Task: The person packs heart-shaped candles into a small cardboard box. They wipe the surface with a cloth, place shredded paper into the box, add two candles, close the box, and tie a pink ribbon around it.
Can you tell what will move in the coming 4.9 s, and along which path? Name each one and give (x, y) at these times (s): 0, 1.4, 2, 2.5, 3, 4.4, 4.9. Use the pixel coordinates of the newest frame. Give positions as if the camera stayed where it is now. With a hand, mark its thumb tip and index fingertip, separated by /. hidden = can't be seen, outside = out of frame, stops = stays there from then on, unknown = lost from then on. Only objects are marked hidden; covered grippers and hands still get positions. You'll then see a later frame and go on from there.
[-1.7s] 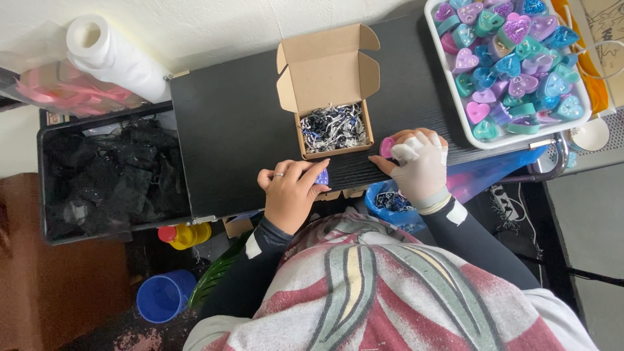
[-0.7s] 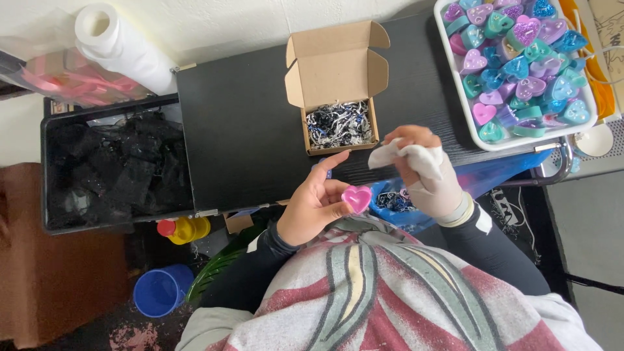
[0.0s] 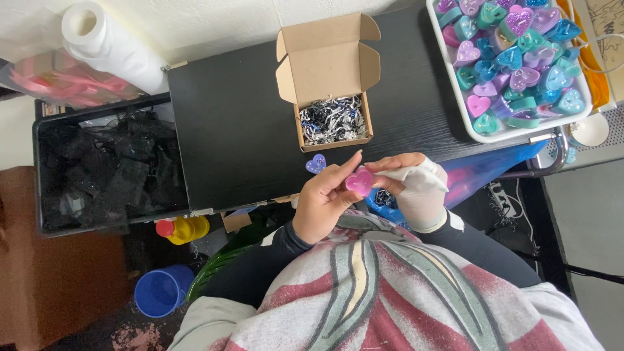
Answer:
pink heart candle: (360, 181) hidden (414, 155) (365, 161) (371, 175) (287, 165) (310, 157)
white wiping cloth: (417, 175) (525, 152) (506, 123) (408, 165) (388, 161) (424, 130) (418, 114)
left hand: (361, 198)/(356, 154) (511, 126)/(552, 95) (421, 165)/(413, 109) (361, 171)/(346, 123) (372, 193)/(374, 157) (290, 172)/(282, 151) (306, 171)/(294, 146)
right hand: (377, 178)/(392, 165) (497, 155)/(498, 147) (469, 127)/(481, 111) (383, 165)/(392, 158) (394, 163)/(373, 141) (442, 138)/(432, 128) (422, 139)/(433, 124)

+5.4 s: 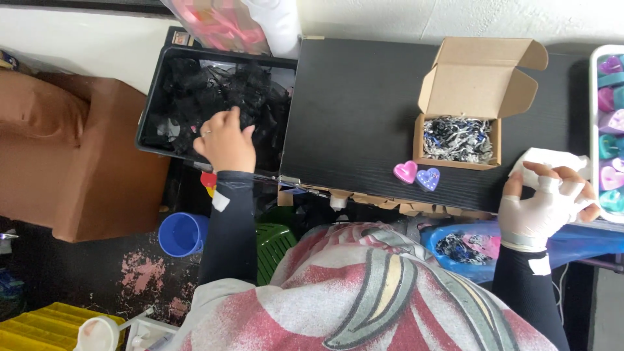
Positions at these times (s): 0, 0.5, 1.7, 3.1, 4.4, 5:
blue-purple glitter heart candle: (428, 178) (428, 178) (428, 178) (445, 179) (468, 180) (496, 195)
black organza drawstring pouch: hidden hidden (290, 108) (443, 218) (425, 190) (462, 193)
left hand: (253, 128)/(242, 109) (240, 123)/(230, 116) (285, 125)/(282, 124) (416, 199)/(430, 174) (420, 200)/(423, 180) (455, 205)/(462, 177)
right hand: (520, 191)/(522, 184) (530, 194)/(532, 187) (538, 191)/(543, 185) (465, 230)/(495, 219) (450, 192)/(470, 161) (488, 212)/(502, 183)

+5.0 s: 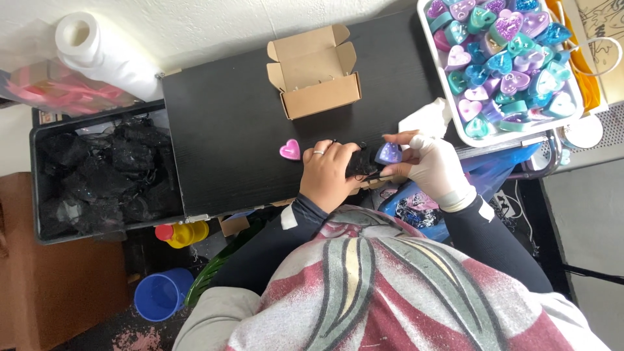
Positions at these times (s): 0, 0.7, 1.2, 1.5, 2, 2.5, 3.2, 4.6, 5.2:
blue-purple glitter heart candle: (389, 153) (359, 160) (358, 156) (359, 158) (362, 162) (365, 161) (369, 158) (366, 170) (415, 142)
black organza drawstring pouch: (363, 163) (358, 160) (359, 155) (359, 152) (362, 157) (365, 157) (370, 155) (362, 171) (411, 141)
left hand: (363, 175)/(356, 149) (360, 176)/(354, 146) (372, 171)/(353, 140) (357, 148)/(351, 126) (356, 142)/(353, 141) (335, 136)/(328, 140) (356, 165)/(332, 128) (370, 183)/(352, 155) (311, 117)/(300, 87)
right hand: (387, 171)/(387, 141) (359, 187)/(361, 139) (373, 151)/(369, 132) (377, 145)/(367, 129) (379, 149)/(371, 138) (421, 153)/(403, 135) (370, 144)/(379, 139) (377, 179)/(359, 162) (429, 145)/(415, 137)

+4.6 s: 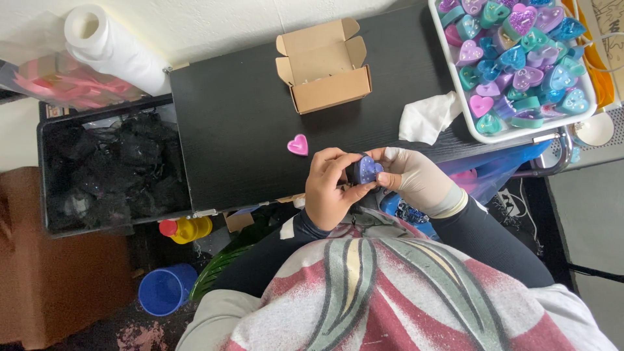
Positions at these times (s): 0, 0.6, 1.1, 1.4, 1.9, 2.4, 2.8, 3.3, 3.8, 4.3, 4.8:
pink heart candle: (297, 145) (297, 145) (297, 145) (297, 145) (297, 145) (297, 145) (297, 145) (295, 149) (309, 160) (363, 167) (350, 202)
blue-purple glitter heart candle: (369, 170) (416, 143) (426, 145) (365, 134) (332, 136) (328, 136) (327, 136) (331, 137) (324, 129) stops
small cardboard box with shredded paper: (329, 78) (326, 80) (354, 98) (353, 115) (334, 114) stops
black organza drawstring pouch: (365, 170) (413, 142) (423, 143) (367, 133) (334, 134) (328, 134) (327, 134) (331, 135) (324, 127) stops
black organza drawstring pouch: hidden hidden hidden hidden hidden hidden hidden hidden (300, 177) (314, 182) (327, 190)
left hand: (373, 182)/(355, 154) (315, 116)/(303, 85) (334, 142)/(330, 137) (321, 165)/(330, 149) (318, 168)/(326, 151) (318, 167)/(327, 152) (319, 168)/(328, 153) (314, 161)/(286, 138) (320, 171)/(301, 145) (335, 197)/(314, 138) (310, 154)/(321, 139)
right hand: (380, 178)/(362, 161) (432, 145)/(418, 137) (439, 146)/(427, 130) (377, 133)/(367, 116) (345, 140)/(346, 123) (360, 143)/(342, 126) (345, 146)/(339, 123) (350, 146)/(346, 118) (358, 170)/(356, 149) (365, 188)/(350, 137) (355, 229)/(335, 186)

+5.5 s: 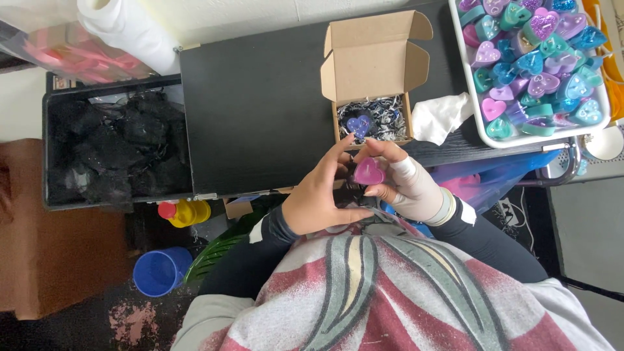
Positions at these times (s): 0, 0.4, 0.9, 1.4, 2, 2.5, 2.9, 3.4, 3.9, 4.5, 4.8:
pink heart candle: (369, 173) (386, 163) (370, 149) (366, 164) (354, 164) (345, 162) (343, 162) (345, 156) (344, 161) (348, 165) (349, 164)
black organza drawstring pouch: (349, 187) (354, 169) (354, 166) (348, 165) (348, 166) (347, 163) (347, 163) (346, 158) (347, 158) (347, 167) (349, 167)
left hand: (364, 213)/(353, 138) (357, 190)/(355, 141) (349, 182)/(352, 133) (357, 182)/(355, 131) (354, 179)/(356, 131) (350, 177)/(351, 128) (349, 172)/(350, 127) (356, 171)/(351, 132) (340, 142)/(339, 129) (335, 141)/(349, 141) (334, 147)/(352, 151)
right hand: (367, 199)/(366, 147) (382, 188)/(391, 133) (366, 162)/(372, 117) (364, 183)/(368, 148) (353, 188)/(363, 142) (339, 190)/(353, 139) (344, 177)/(354, 152) (360, 161)/(361, 142) (358, 157)/(359, 143) (367, 160)/(371, 150) (362, 178)/(367, 149)

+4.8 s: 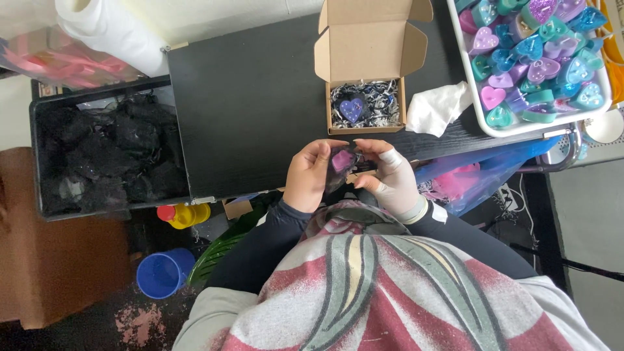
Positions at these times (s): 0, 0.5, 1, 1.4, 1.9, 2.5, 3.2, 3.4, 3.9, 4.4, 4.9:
pink heart candle: (341, 161) (338, 163) (336, 165) (350, 167) (345, 167) (343, 171) (348, 172) (352, 173) (335, 163) (339, 164) (340, 163)
left hand: (326, 144)/(345, 147) (321, 139)/(343, 151) (321, 142)/(341, 155) (335, 142)/(337, 157) (345, 138)/(330, 148) (337, 134)/(324, 150) (339, 135)/(328, 150) (339, 142)/(335, 145) (332, 149)/(328, 145) (312, 140)/(308, 142) (345, 175)/(314, 135)
right hand: (356, 175)/(360, 145) (353, 173)/(355, 153) (356, 176)/(357, 156) (358, 166)/(355, 138) (365, 165)/(356, 155) (364, 168)/(363, 164) (359, 174)/(361, 162) (357, 163)/(367, 153) (361, 159)/(364, 147) (391, 155)/(386, 144) (347, 158)/(357, 147)

